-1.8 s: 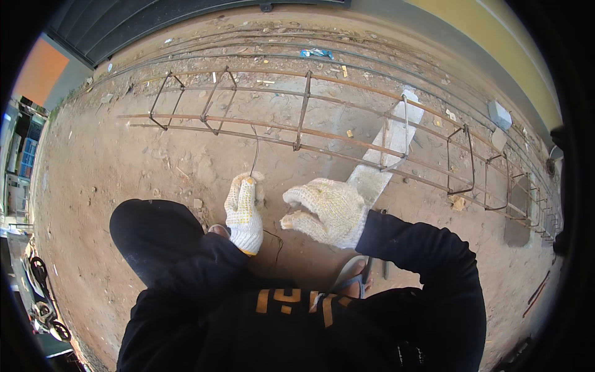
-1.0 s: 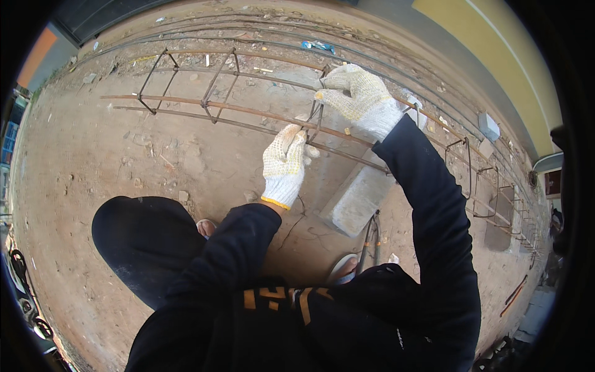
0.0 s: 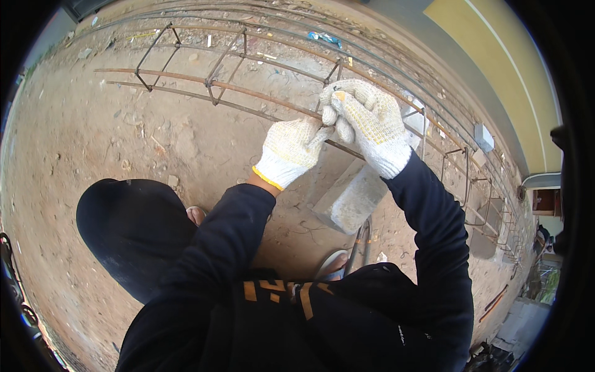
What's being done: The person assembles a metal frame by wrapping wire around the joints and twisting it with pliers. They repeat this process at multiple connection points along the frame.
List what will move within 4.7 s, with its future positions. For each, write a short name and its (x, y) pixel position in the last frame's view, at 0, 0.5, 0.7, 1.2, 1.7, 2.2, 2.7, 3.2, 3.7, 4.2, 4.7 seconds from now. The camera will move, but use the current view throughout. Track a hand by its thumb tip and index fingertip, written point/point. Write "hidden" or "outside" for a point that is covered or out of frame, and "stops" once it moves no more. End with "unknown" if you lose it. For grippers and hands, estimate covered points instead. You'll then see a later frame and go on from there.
thin dark tie wire: (321, 126) (326, 137) (326, 136) (332, 139) (321, 121) (318, 119) (319, 122) (323, 122) (324, 126) (276, 113) (301, 0)
left hand: (323, 136)/(318, 131) (326, 142)/(325, 137) (324, 136)/(322, 134) (319, 144)/(332, 126) (314, 137)/(327, 126) (325, 130)/(318, 135) (319, 134)/(325, 124) (324, 139)/(314, 136) (317, 141)/(316, 130) (274, 105)/(268, 65) (350, 192)/(358, 185)
right hand: (335, 101)/(321, 101) (343, 167)/(324, 155) (339, 167)/(329, 157) (347, 174)/(336, 153) (331, 133)/(340, 123) (330, 126)/(328, 114) (352, 119)/(339, 96) (351, 119)/(346, 108) (333, 155)/(336, 131) (332, 126)/(325, 96) (331, 57)/(315, 64)

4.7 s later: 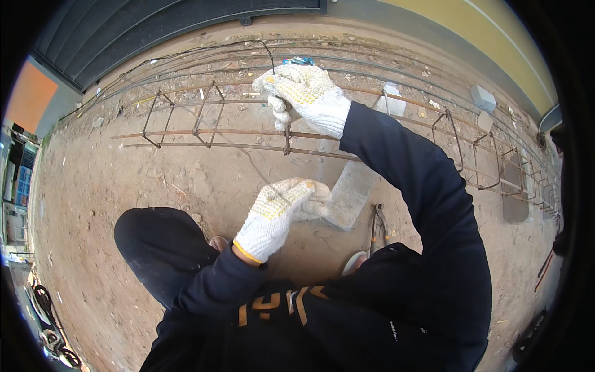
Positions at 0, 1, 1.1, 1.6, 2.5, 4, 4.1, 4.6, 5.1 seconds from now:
thin dark tie wire: (246, 42) (308, 248) (305, 253) (189, 237) (207, 179) (199, 145) (199, 145) (187, 189) (200, 195)
long pliers with orange-banded handles: (378, 228) (378, 228) (378, 228) (378, 228) (389, 236) (320, 179) (318, 180) (322, 183) (325, 184)
left hand: (304, 184)/(318, 177) (282, 140)/(286, 147) (282, 139)/(286, 147) (296, 131)/(276, 142) (309, 216)/(303, 231) (301, 151)/(343, 136) (298, 150)/(345, 134) (314, 145)/(327, 127) (315, 139)/(328, 124)
right hand: (268, 83)/(261, 92) (304, 191)/(294, 187) (302, 203)/(291, 200) (237, 193)/(222, 168) (413, 244)/(418, 243) (336, 180)/(357, 198) (332, 183)/(354, 203) (333, 195)/(354, 215) (336, 209)/(361, 208)

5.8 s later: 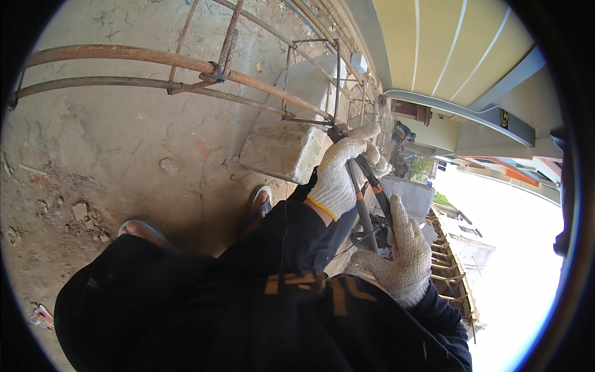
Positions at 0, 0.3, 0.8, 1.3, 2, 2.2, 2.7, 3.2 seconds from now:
long pliers with orange-banded handles: (366, 189) (370, 185) (375, 189) (372, 189) (363, 198) (367, 192) (378, 190) (402, 143)
left hand: (358, 142)/(376, 128) (361, 139)/(379, 125) (363, 144)/(380, 139) (357, 133)/(386, 125) (362, 149)/(375, 144) (363, 143)/(379, 135) (363, 147)/(380, 146) (368, 114)/(376, 110)
right hand: (362, 251)/(396, 199) (400, 218)/(396, 194) (375, 230)/(403, 184) (393, 234)/(367, 222) (357, 257)/(364, 252) (366, 240)/(364, 241) (378, 234)/(399, 191) (439, 157)/(424, 131)

